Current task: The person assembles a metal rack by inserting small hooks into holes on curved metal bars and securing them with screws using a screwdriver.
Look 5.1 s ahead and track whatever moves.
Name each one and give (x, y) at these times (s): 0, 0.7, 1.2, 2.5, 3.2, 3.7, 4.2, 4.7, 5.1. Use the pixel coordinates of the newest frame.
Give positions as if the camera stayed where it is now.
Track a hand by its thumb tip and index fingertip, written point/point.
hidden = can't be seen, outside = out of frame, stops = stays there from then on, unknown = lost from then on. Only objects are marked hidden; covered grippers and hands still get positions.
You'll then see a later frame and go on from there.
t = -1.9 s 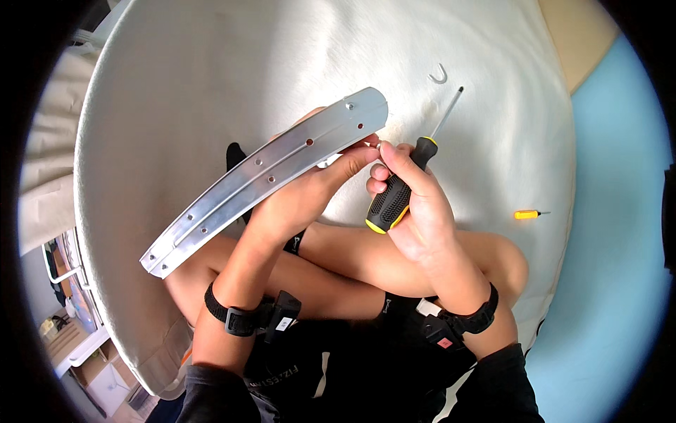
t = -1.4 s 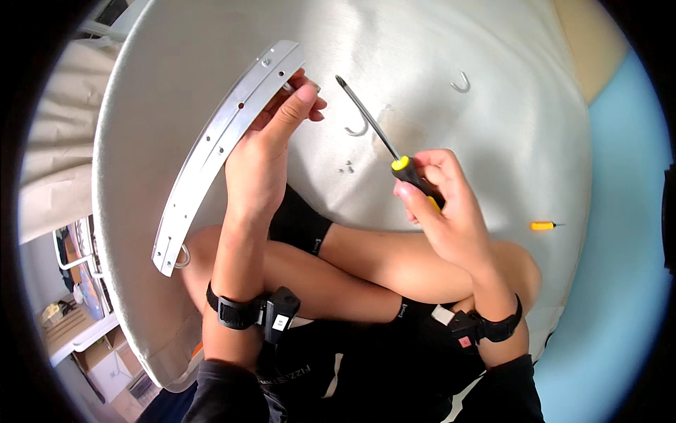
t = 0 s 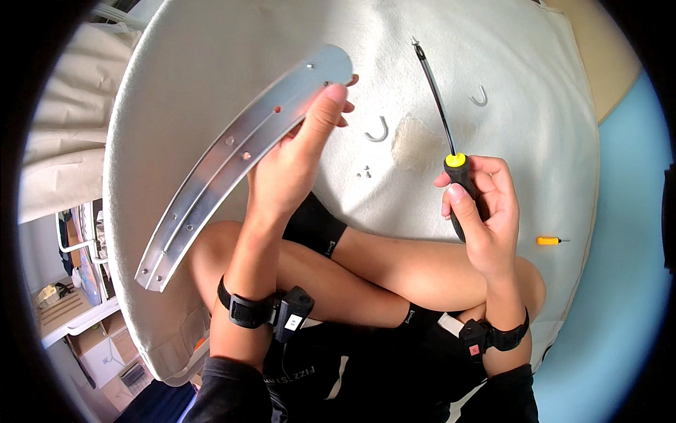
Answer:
silver metal rack bar with holes: (235, 150) (255, 157) (252, 157) (267, 189) (278, 205) (271, 197) (262, 187) (262, 176) (276, 152)
large black and yellow screwdriver: (457, 169) (455, 171) (454, 177) (452, 175) (448, 173) (443, 177) (444, 175) (434, 181) (431, 176)
small silver screw: (414, 41) (392, 53) (374, 70) (354, 103) (350, 104) (345, 106) (344, 105) (346, 99) (350, 92)
left hand: (348, 86)/(350, 85) (363, 102)/(335, 91) (353, 93)/(338, 80) (360, 114)/(351, 92) (349, 117)/(336, 101) (345, 116)/(335, 99) (344, 113)/(332, 97) (346, 107)/(335, 89) (347, 95)/(339, 78)
right hand: (452, 187)/(459, 164) (452, 189)/(461, 166) (454, 194)/(461, 170) (452, 190)/(463, 171) (451, 185)/(466, 174) (446, 192)/(460, 184) (445, 192)/(460, 180) (437, 198)/(446, 194) (432, 202)/(448, 192)

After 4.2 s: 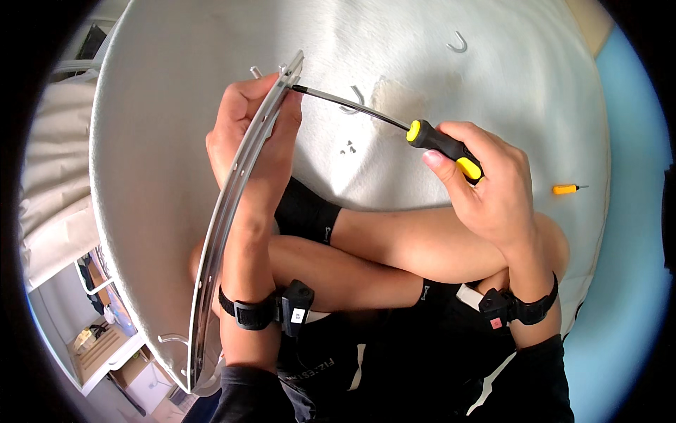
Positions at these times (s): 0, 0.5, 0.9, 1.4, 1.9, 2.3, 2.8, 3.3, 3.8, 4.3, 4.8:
silver metal rack bar with holes: (230, 192) (225, 182) (223, 157) (215, 157) (217, 161) (225, 169) (225, 174) (219, 174) (217, 183) (229, 182) (218, 192)
large black and yellow screwdriver: (423, 134) (413, 143) (409, 138) (414, 130) (417, 130) (420, 131) (416, 140) (410, 152) (415, 164) (415, 149) (410, 158)
small silver screw: (290, 87) (291, 79) (289, 72) (291, 69) (300, 72) (304, 75) (300, 85) (297, 86) (301, 94) (296, 89) (300, 86)
left hand: (295, 95)/(279, 82) (292, 88)/(279, 73) (277, 76)/(279, 61) (273, 75)/(274, 62) (282, 81)/(273, 61) (287, 89)/(274, 64) (289, 96)/(282, 72) (282, 97)/(279, 73) (279, 103)/(279, 81) (293, 100)/(293, 78) (293, 95)/(293, 74)
right hand: (427, 154)/(445, 137) (419, 162)/(432, 155) (417, 168)/(435, 153) (433, 160)/(447, 135) (435, 160)/(449, 132) (433, 161)/(446, 130) (430, 170)/(440, 141) (427, 172)/(415, 173) (440, 166)/(417, 188) (419, 171)/(427, 154) (403, 189)/(406, 160)

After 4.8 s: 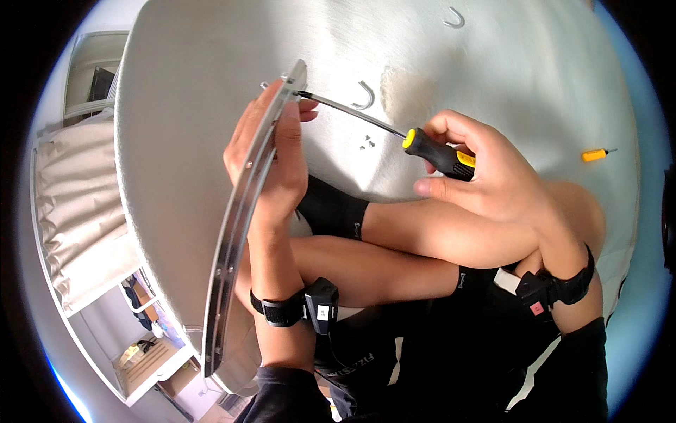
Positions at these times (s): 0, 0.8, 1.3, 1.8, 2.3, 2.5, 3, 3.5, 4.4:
silver metal rack bar with holes: (239, 203) (243, 213) (264, 151) (301, 151) (311, 144) (313, 144) (313, 141) (276, 164) (262, 224)
large black and yellow screwdriver: (419, 144) (427, 154) (455, 81) (466, 83) (475, 84) (479, 81) (467, 89) (461, 73) (450, 118)
small silver screw: (297, 93) (312, 112) (345, 101) (406, 121) (409, 116) (410, 114) (408, 121) (375, 98) hidden
left hand: (291, 103)/(289, 83) (307, 118)/(307, 103) (310, 104)/(352, 94) (365, 119)/(388, 141) (359, 115)/(395, 142) (360, 116)/(399, 140) (356, 118)/(395, 144) (353, 107)/(363, 93) (281, 101)/(263, 79)
right hand: (416, 177)/(416, 146) (431, 161)/(436, 171) (416, 130)/(434, 103) (408, 142)/(427, 109) (411, 148)/(437, 115) (416, 149)/(440, 116) (407, 156)/(428, 122) (438, 108)/(430, 94) (435, 144)/(446, 110)

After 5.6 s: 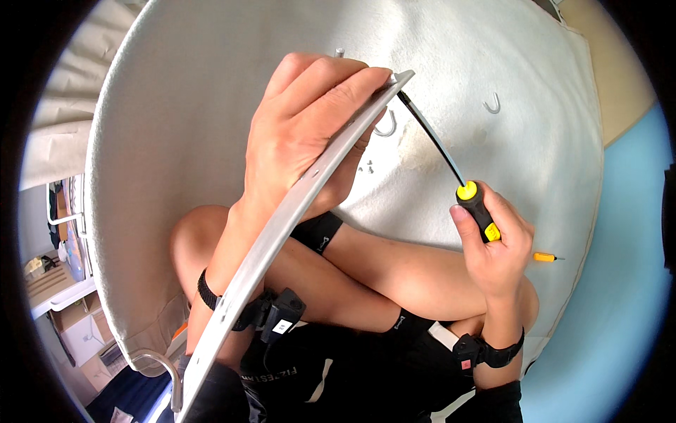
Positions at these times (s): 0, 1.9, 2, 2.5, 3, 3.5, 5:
silver metal rack bar with holes: (283, 220) (445, 71) (444, 66) (366, 84) (404, 80) (419, 98) (405, 146)
large black and yellow screwdriver: (471, 198) (542, 169) (543, 170) (526, 155) (522, 155) (518, 168) (533, 153)
left hand: (376, 108)/(386, 77) (388, 139)/(376, 126) (391, 131)/(375, 121) (405, 107)/(405, 116) (359, 155)/(364, 152) (362, 146)/(364, 145) (429, 109)/(419, 108)
right hand: (452, 206)/(469, 187) (521, 152)/(525, 166) (524, 152)/(525, 166) (503, 148)/(502, 157) (502, 144)/(503, 156) (507, 153)/(501, 156) (525, 141)/(518, 145)

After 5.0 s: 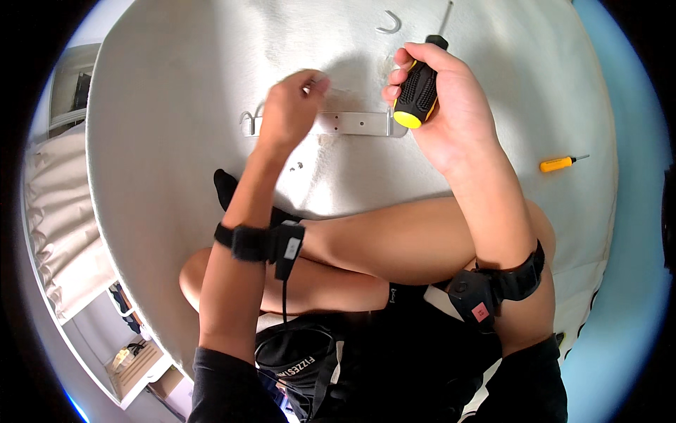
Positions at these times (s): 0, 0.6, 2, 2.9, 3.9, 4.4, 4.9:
silver metal rack bar with holes: (330, 124) (330, 124) (330, 124) (330, 124) (345, 92) (356, 101) (317, 107)
large black and yellow screwdriver: (433, 51) (302, 148) (304, 175) (376, 52) (417, 29) (447, 31) (444, 47)
small metal hook: hidden (163, 136) (156, 140) (296, 99) (269, 92) (191, 88) hidden
small silver screw: hidden (183, 120) (176, 135) (321, 107) (297, 92) hidden hidden
left hand: (319, 80)/(317, 83) (171, 128)/(179, 116) (164, 140)/(179, 125) (316, 124)/(314, 106) (294, 107)/(298, 100) (197, 91)/(220, 83) (342, 117)/(355, 104)
right hand: (409, 45)/(406, 55) (287, 170)/(310, 167) (291, 198)/(302, 192) (374, 46)/(367, 70) (365, 53)/(384, 43) (400, 45)/(418, 39) (415, 42)/(412, 48)

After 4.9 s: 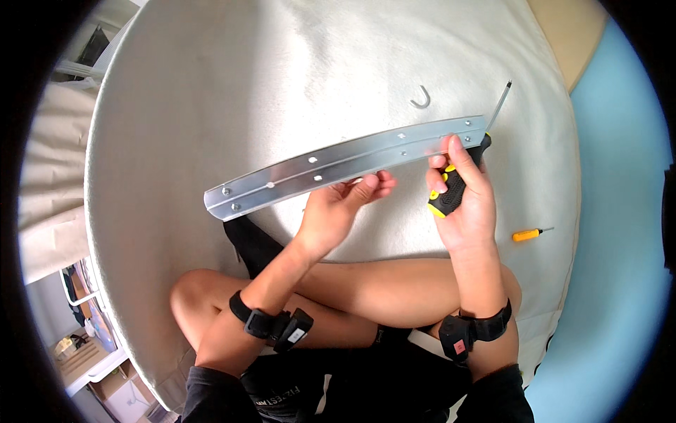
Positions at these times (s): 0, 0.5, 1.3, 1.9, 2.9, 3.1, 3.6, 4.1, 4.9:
silver metal rack bar with holes: (346, 160) (327, 169) (324, 168) (323, 171) (324, 174) (323, 176) (322, 181) stops
large black and yellow screwdriver: (478, 147) (458, 155) (457, 154) (456, 156) stops
left hand: (372, 177)/(381, 166) (381, 171)/(386, 154) (370, 166)/(385, 158) (373, 167)/(378, 165) (375, 166)/(378, 177) (374, 164)/(377, 179) (372, 170)/(377, 152) stops
right hand: (459, 138)/(453, 140) (433, 148)/(430, 149) (429, 149)/(424, 146) (426, 152)/(428, 148) unknown

